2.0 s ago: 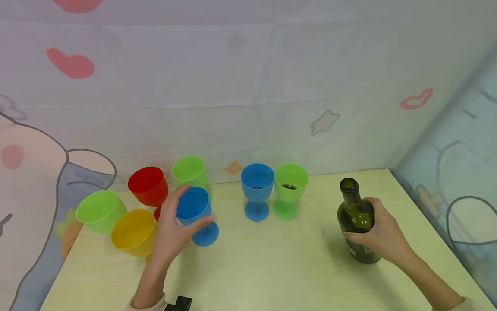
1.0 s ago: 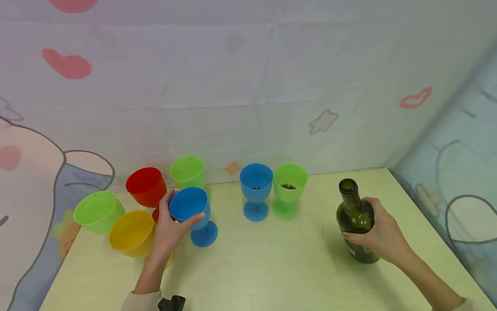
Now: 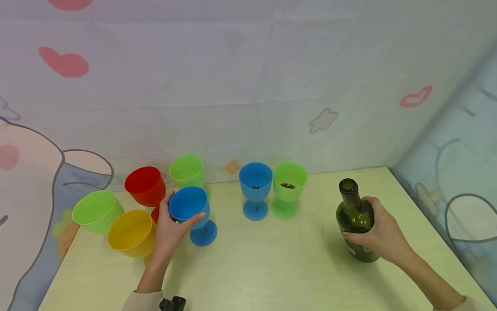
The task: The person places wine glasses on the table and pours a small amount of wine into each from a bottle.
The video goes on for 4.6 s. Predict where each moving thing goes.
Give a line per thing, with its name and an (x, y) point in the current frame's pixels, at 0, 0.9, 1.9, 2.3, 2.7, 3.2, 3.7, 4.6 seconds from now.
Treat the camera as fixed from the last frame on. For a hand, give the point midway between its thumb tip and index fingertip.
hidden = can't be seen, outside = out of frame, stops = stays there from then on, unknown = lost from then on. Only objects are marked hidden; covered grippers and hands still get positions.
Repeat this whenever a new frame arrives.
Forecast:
blue plastic goblet: (192, 213) (210, 219) (250, 239) (257, 241) (261, 244) (262, 245) (263, 246) hidden
dark green wine bottle: (356, 222) (358, 220) (346, 226) (344, 233) (347, 239) (348, 238) (350, 236) (351, 228)
left hand: (189, 199) (209, 205) (248, 227) (255, 231) (259, 234) unknown
right hand: (344, 213) (345, 211) (335, 220) (329, 227) (325, 235) (324, 236) (326, 234) (325, 230)

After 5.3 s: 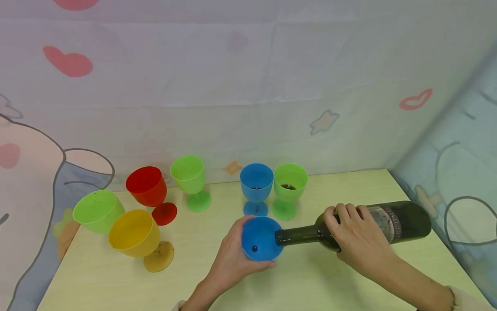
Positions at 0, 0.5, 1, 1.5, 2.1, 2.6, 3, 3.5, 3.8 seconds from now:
right hand: (327, 228) (328, 225) (328, 223) (328, 216) stops

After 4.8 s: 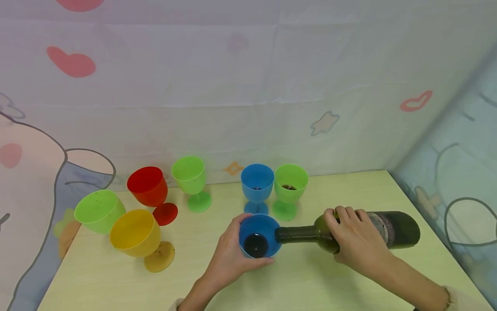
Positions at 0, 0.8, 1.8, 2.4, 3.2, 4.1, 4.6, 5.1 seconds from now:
blue plastic goblet: (257, 236) (249, 234) (225, 225) (223, 211) (223, 194) (225, 191) stops
right hand: (326, 229) (326, 227) (337, 216) stops

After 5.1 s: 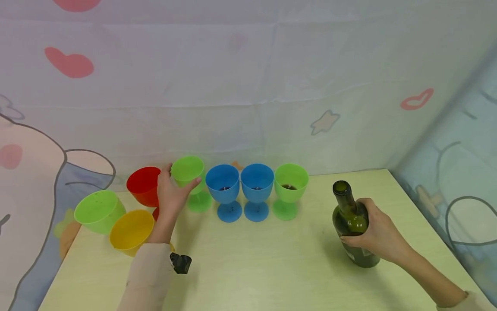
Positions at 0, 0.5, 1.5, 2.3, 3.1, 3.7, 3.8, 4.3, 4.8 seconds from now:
green plastic goblet: (191, 181) (190, 183) (189, 188) (197, 203) (234, 226) (254, 235) (256, 236) (260, 240) (260, 241)
dark green wine bottle: (353, 225) (352, 225) (352, 226) (351, 227) (350, 229) (343, 233) (343, 234) (346, 232) (347, 228)
right hand: (340, 217) (339, 217) (339, 218) (338, 218) (337, 220) (329, 227) (327, 229) (325, 231) (325, 227)

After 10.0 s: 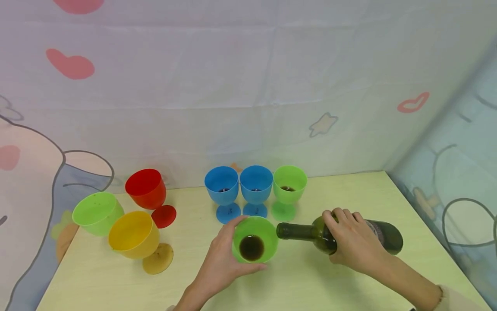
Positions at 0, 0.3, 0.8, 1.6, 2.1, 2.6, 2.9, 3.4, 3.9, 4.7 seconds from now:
green plastic goblet: (255, 242) (246, 240) (225, 233) (195, 216) (188, 203) (187, 199) (188, 196) (190, 193) stops
dark green wine bottle: (342, 234) (340, 232) (347, 226) stops
left hand: (255, 234) (247, 230) (226, 222) (195, 203) (186, 191) (186, 187) (186, 183) (186, 180) (187, 179) (186, 186)
right hand: (322, 233) (327, 228) (334, 219) stops

